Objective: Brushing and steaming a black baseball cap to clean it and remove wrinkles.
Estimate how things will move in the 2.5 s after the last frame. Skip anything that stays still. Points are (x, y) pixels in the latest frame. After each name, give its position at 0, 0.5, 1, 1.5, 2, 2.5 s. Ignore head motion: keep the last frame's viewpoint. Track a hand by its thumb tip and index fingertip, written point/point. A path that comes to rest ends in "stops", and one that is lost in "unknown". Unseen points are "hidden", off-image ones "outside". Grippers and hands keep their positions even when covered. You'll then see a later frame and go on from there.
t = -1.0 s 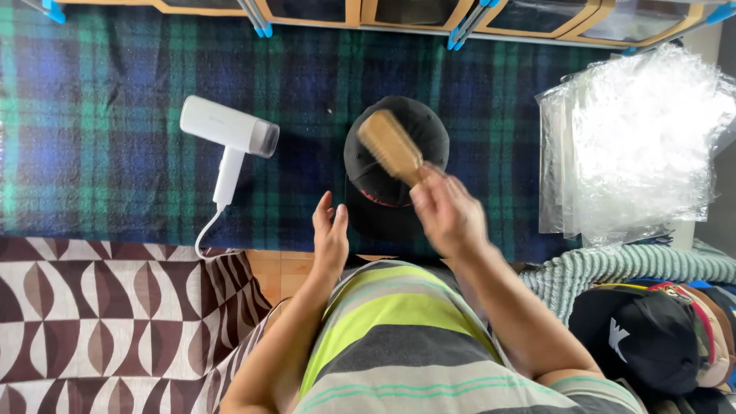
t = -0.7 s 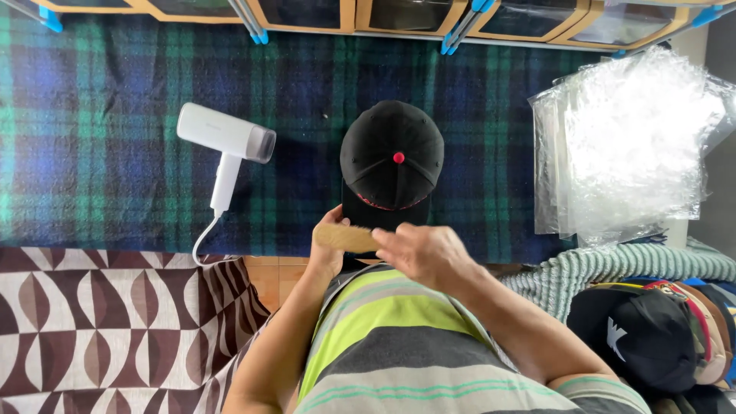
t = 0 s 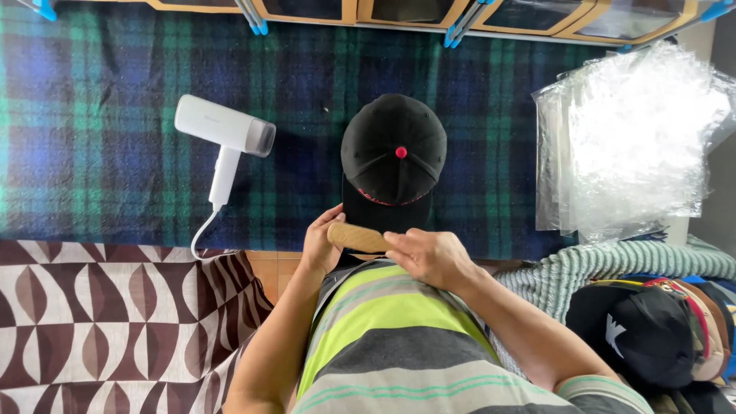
wooden brush: (360, 238) (445, 215) (504, 195) (474, 167) stops
left hand: (341, 215)/(342, 205) (347, 204)/(350, 203) (349, 207)/(352, 205) (350, 204)/(353, 204) (347, 201)/(347, 198) (342, 132)/(356, 120)
right hand: (395, 248)/(386, 232) (463, 238)/(469, 230) (506, 222)/(512, 216) (475, 189)/(477, 189) (463, 203)/(471, 186) (455, 130)/(425, 133)

